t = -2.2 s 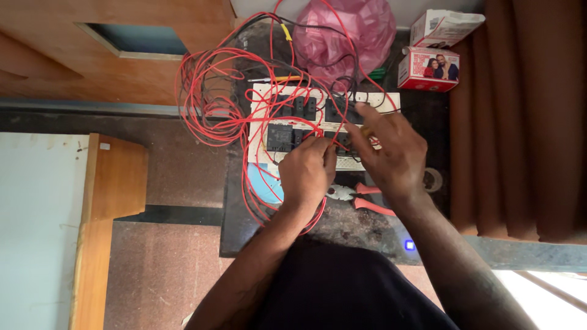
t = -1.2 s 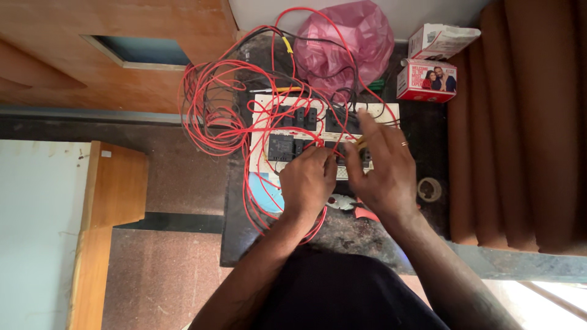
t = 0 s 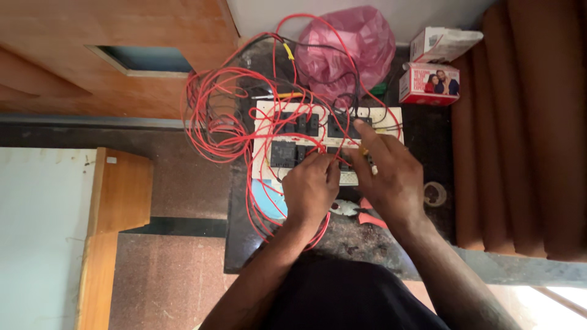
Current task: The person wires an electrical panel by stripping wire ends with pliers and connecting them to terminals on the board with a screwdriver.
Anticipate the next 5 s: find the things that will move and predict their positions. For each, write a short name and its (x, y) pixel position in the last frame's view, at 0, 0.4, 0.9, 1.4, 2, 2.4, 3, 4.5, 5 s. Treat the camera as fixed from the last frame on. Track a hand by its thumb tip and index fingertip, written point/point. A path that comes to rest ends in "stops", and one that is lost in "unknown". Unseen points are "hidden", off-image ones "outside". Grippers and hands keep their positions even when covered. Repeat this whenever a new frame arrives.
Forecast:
right hand: (348, 152)/(360, 119) (346, 153)/(357, 121) (352, 158)/(361, 129) (359, 147)/(368, 125) (355, 150)/(361, 123) (348, 154)/(360, 132) (357, 160)/(369, 157) (356, 160)/(363, 154) (360, 164)/(366, 162)

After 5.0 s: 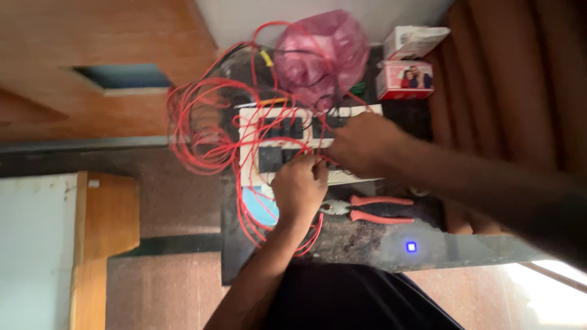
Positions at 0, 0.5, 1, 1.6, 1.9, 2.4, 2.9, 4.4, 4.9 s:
yellow screwdriver: hidden (353, 178) (356, 201) (375, 225) stops
red-handled pliers: (352, 209) (352, 209) (352, 209) (352, 209) (352, 209) (352, 209) (352, 209) (374, 221) (395, 191)
red and white box with couple photo: (405, 81) (405, 81) (405, 81) (411, 76) (398, 58) stops
open white and red carton: (414, 43) (414, 43) (414, 43) (414, 43) (404, 110) (434, 114) stops
black wire: (302, 51) (302, 51) (302, 51) (302, 51) (363, 83) (328, 153) (328, 170) (311, 161) (326, 167)
left hand: (322, 161)/(317, 168) (324, 167)/(320, 165) (317, 169)/(310, 179) (312, 197)/(316, 216) (348, 191)/(346, 205) (324, 155)/(337, 155) (309, 172)/(321, 180) (322, 163)/(337, 149) (330, 175)/(336, 159)
right hand: (348, 162)/(353, 160) (348, 195)/(366, 199) (358, 192)/(358, 188) (379, 103)/(376, 98) (390, 89)/(390, 80) (349, 165)/(346, 152) (383, 144)/(381, 147) (385, 244)/(377, 200) (389, 218)/(373, 198)

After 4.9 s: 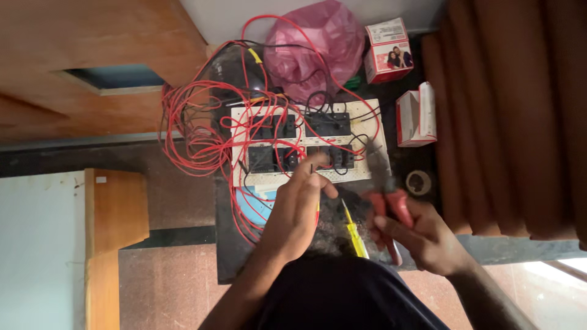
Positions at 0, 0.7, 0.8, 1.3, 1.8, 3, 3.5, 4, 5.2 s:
red-handled pliers: (386, 192) (361, 188) (359, 188) (362, 200) (362, 179) (369, 199) (360, 202) stops
black wire: (312, 169) (322, 163) (322, 163) (326, 174) (322, 165) (337, 174) (340, 168) stops
left hand: (315, 178)/(323, 160) (331, 174)/(334, 170) (330, 176)/(333, 173) (359, 209)/(326, 202) (326, 162)/(306, 187) (347, 179)/(337, 186) (348, 171)/(341, 180) (345, 171)/(339, 180) (346, 164)/(338, 174)
right hand: (381, 220)/(366, 198) (358, 210)/(360, 180) (357, 208)/(358, 175) (359, 212)/(366, 205) (357, 187)/(346, 199) (365, 220)/(381, 199) (355, 224)/(370, 191) stops

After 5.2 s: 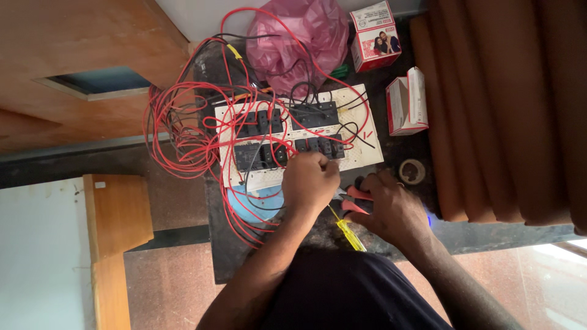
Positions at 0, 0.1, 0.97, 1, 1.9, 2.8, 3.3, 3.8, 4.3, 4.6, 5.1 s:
red-handled pliers: (350, 198) (350, 198) (340, 197) (340, 197) (331, 201) (325, 200) (335, 200) stops
right hand: (347, 220)/(365, 189) (348, 220)/(365, 188) (341, 213)/(349, 188) (341, 213)/(347, 189) (340, 215)/(338, 188) (336, 205)/(339, 178) (359, 186)/(354, 171) (341, 173)/(333, 159) (335, 171)/(334, 153) (334, 174)/(334, 157) (337, 178)/(333, 159)

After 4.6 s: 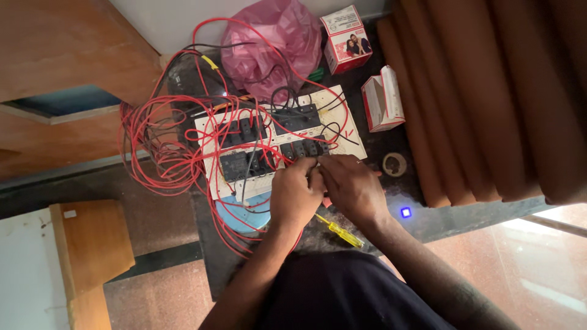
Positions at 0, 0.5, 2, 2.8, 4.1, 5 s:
right hand: (322, 173)/(320, 157) (325, 177)/(320, 159) (326, 185)/(321, 159) (326, 180)/(321, 156) (325, 185)/(320, 159) (325, 186)/(319, 160)

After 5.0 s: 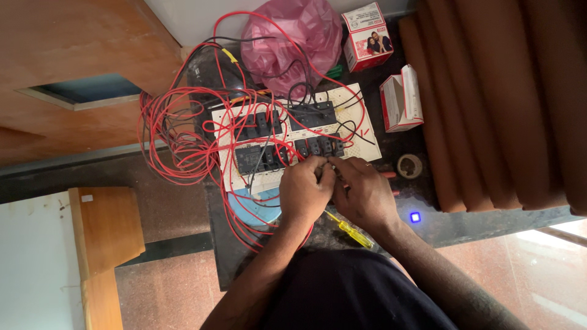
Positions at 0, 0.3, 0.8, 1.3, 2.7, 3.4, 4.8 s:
left hand: (331, 166)/(328, 166) (331, 165)/(328, 165) (330, 166)/(328, 165) (330, 165)/(329, 164) (330, 165)/(328, 165) (329, 165)/(328, 164) (365, 199)/(365, 191)
right hand: (337, 184)/(332, 158) (337, 183)/(332, 158) (337, 184)/(333, 158) (336, 183)/(333, 157) (335, 183)/(332, 158) (335, 182)/(333, 157) (379, 162)/(392, 140)

